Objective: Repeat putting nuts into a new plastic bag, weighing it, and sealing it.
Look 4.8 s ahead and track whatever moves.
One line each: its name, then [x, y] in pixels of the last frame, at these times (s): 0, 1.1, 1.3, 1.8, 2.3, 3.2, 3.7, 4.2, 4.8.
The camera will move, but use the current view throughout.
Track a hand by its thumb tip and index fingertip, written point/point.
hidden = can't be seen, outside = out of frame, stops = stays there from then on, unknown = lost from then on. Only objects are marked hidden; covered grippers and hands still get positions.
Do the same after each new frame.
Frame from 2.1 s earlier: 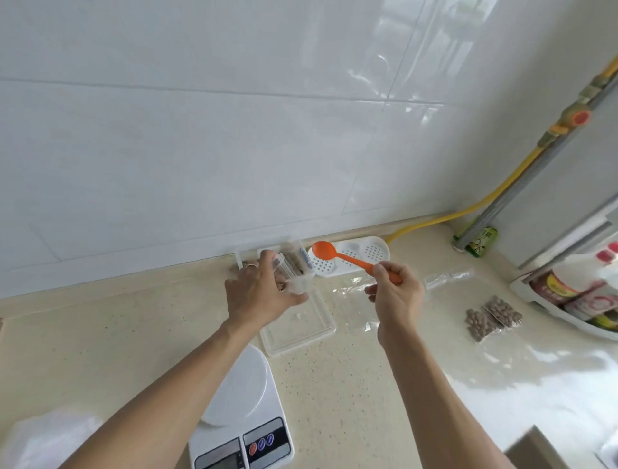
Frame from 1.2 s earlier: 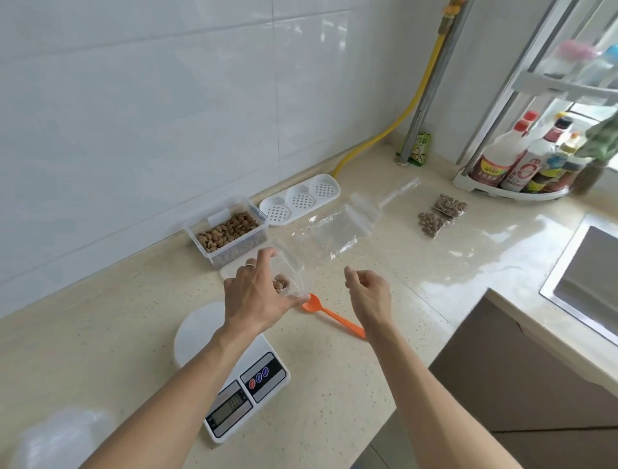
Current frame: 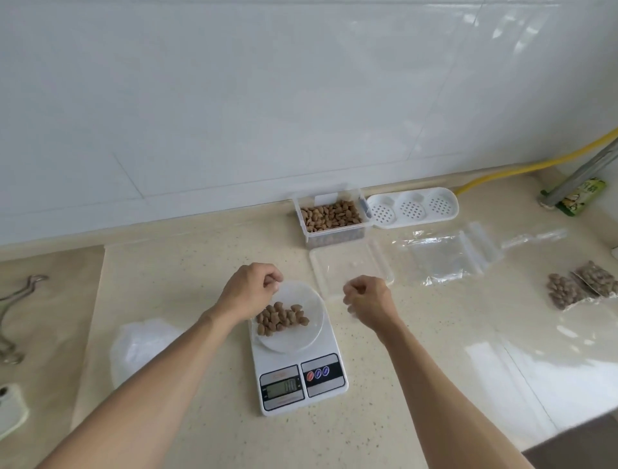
clear plastic zip bag: [288, 305] [290, 306] [290, 306] [290, 306] [303, 305] [350, 253] [354, 240] [418, 240] [559, 251]
left hand: [275, 284]/[282, 282] [263, 322]/[248, 290] [265, 321]/[249, 288] [298, 283]/[286, 256] [332, 264]/[324, 253] [358, 198]/[355, 210] [368, 191]/[368, 204] [440, 201]/[433, 212] [557, 210]/[564, 215]
right hand: [349, 287]/[344, 291] [297, 278]/[306, 248] [298, 277]/[307, 249] [358, 267]/[367, 258] [353, 308]/[351, 309] [381, 214]/[382, 227] [383, 201]/[386, 208] [462, 205]/[455, 218] [579, 274]/[584, 267]

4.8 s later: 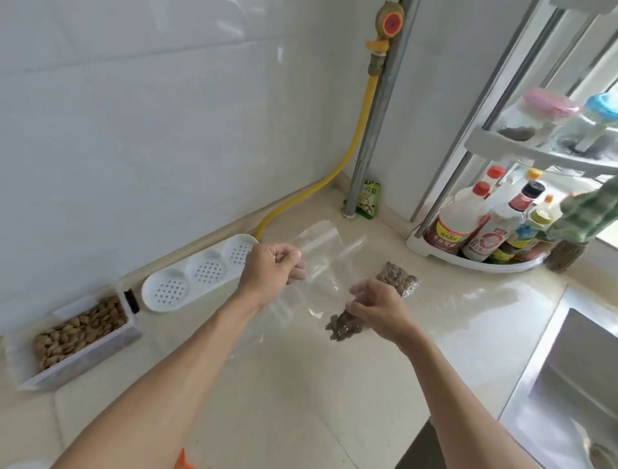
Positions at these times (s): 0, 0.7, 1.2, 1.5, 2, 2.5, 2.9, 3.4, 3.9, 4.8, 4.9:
clear plastic zip bag: [328, 285] [351, 284] [362, 279] stops
clear plastic zip bag: hidden hidden [263, 295] [250, 309] [253, 307] [109, 389] outside outside stops
left hand: [296, 254]/[302, 259] [322, 258]/[310, 252] [252, 315]/[232, 286] [242, 338]/[227, 298] [224, 308]/[230, 292] [83, 385]/[84, 368] outside outside outside outside outside
right hand: [347, 307]/[350, 297] [372, 284]/[378, 267] [271, 296]/[281, 282] [260, 317]/[274, 293] [280, 283]/[279, 285] [171, 348]/[173, 350] [63, 464]/outside outside outside outside outside

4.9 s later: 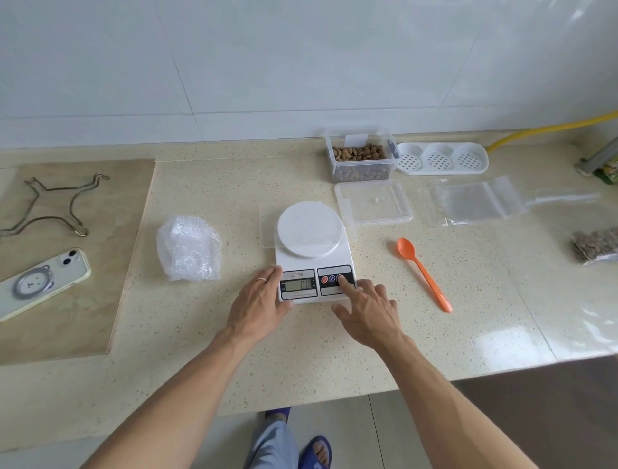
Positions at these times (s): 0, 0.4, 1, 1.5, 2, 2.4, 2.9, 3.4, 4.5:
orange plastic spoon: [424, 273] [424, 273] [412, 269] [370, 210] [378, 170] [384, 138] [382, 113] [364, 127] [375, 146]
clear plastic zip bag: [304, 225] [304, 225] [304, 225] [304, 225] [335, 192] [330, 174] [319, 150] [333, 144] [320, 146]
left hand: [294, 296]/[277, 260] [343, 270]/[339, 235] [359, 233]/[359, 210] [313, 203]/[310, 181] [339, 162]/[346, 167] [352, 132]/[360, 138] [324, 117]/[330, 125] [352, 165]/[342, 103] [332, 159]/[321, 125]
right hand: [333, 301]/[341, 271] [385, 278]/[399, 272] [419, 278]/[411, 274] [354, 218]/[362, 218] [363, 186]/[361, 183] [372, 163]/[371, 157] [362, 129]/[369, 128] [344, 138]/[340, 144] [386, 136]/[381, 140]

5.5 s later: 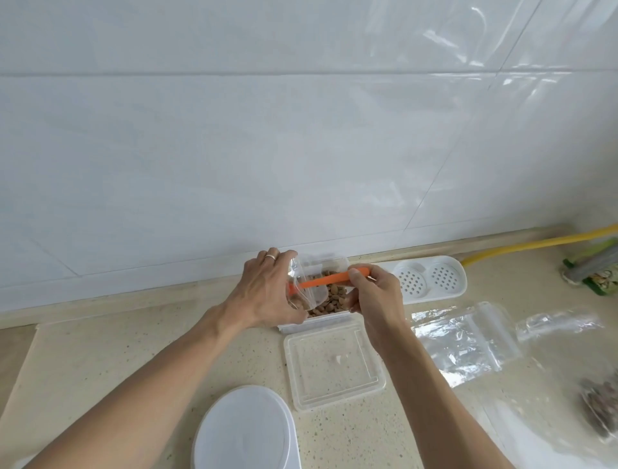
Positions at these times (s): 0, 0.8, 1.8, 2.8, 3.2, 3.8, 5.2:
orange plastic spoon: [330, 279] [314, 257] [342, 296] [352, 263] [327, 296] [342, 272] [339, 302]
clear plastic zip bag: [295, 288] [269, 288] [245, 301] [260, 290] [248, 295] [259, 292] [251, 298]
left hand: [305, 309]/[297, 249] [292, 296]/[261, 238] [268, 313]/[251, 266] [282, 301]/[261, 253] [266, 308]/[249, 261] [275, 301]/[262, 260] [273, 306]/[248, 255]
right hand: [354, 271]/[346, 273] [336, 247]/[329, 244] [368, 295]/[361, 293] [376, 258]/[370, 255] [343, 296]/[336, 292] [376, 272]/[368, 270] [362, 299]/[355, 298]

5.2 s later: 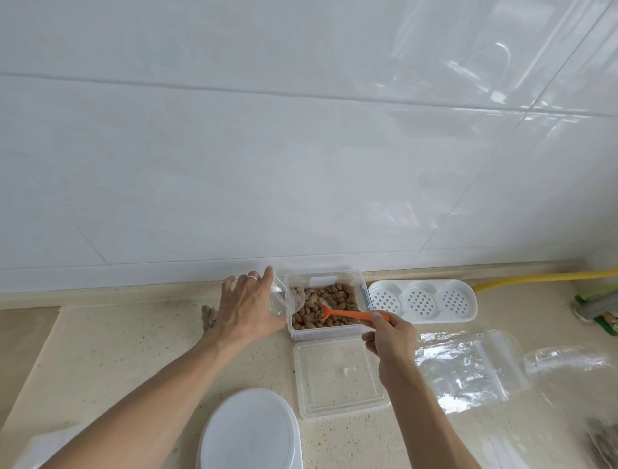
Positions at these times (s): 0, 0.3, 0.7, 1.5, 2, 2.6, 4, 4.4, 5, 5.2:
orange plastic spoon: [353, 314] [371, 294] [329, 289] [424, 379] outside outside stops
clear plastic zip bag: [268, 302] [277, 300] [281, 295] [322, 381] [351, 462] outside [258, 440] [247, 446] stops
left hand: [289, 312]/[269, 261] [291, 312]/[279, 260] [304, 306]/[285, 253] [369, 409]/[348, 330] outside/[380, 397] outside/[382, 398] [244, 396]/[255, 379] [205, 467]/[206, 412] outside/[203, 415] outside/[214, 405]
right hand: [375, 314]/[368, 313] [396, 298]/[387, 295] [352, 286]/[343, 282] [460, 412]/[457, 408] outside [427, 468]/outside [343, 421]/[358, 410] [288, 423]/[313, 381] [279, 428]/[302, 383] [297, 429]/[321, 388]

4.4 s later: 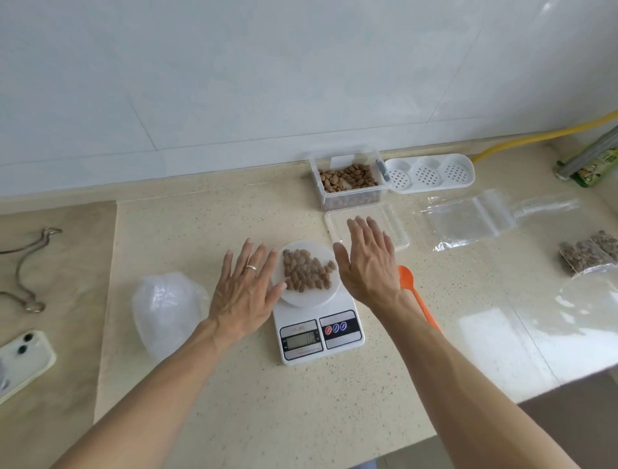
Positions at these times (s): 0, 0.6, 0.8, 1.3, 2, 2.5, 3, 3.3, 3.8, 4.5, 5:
clear plastic zip bag: [309, 263] [309, 263] [309, 263] [316, 263] [355, 206] [366, 210] [376, 204] [379, 197] [459, 204] [613, 211] [600, 223]
left hand: [281, 279]/[269, 255] [282, 289]/[269, 251] [291, 279]/[277, 244] [358, 249]/[348, 230] [362, 163]/[357, 181] [378, 159]/[376, 169] [396, 154]/[392, 164] [394, 149]/[390, 162] [473, 149]/[470, 160] [608, 174]/[614, 181] [583, 198]/[572, 193]
right hand: [339, 240]/[353, 217] [333, 245]/[344, 220] [346, 246]/[358, 224] [395, 266]/[398, 271] [392, 204]/[390, 209] [408, 180]/[408, 195] [399, 162]/[402, 171] [404, 162]/[406, 169] [502, 175]/[496, 184] outside outside

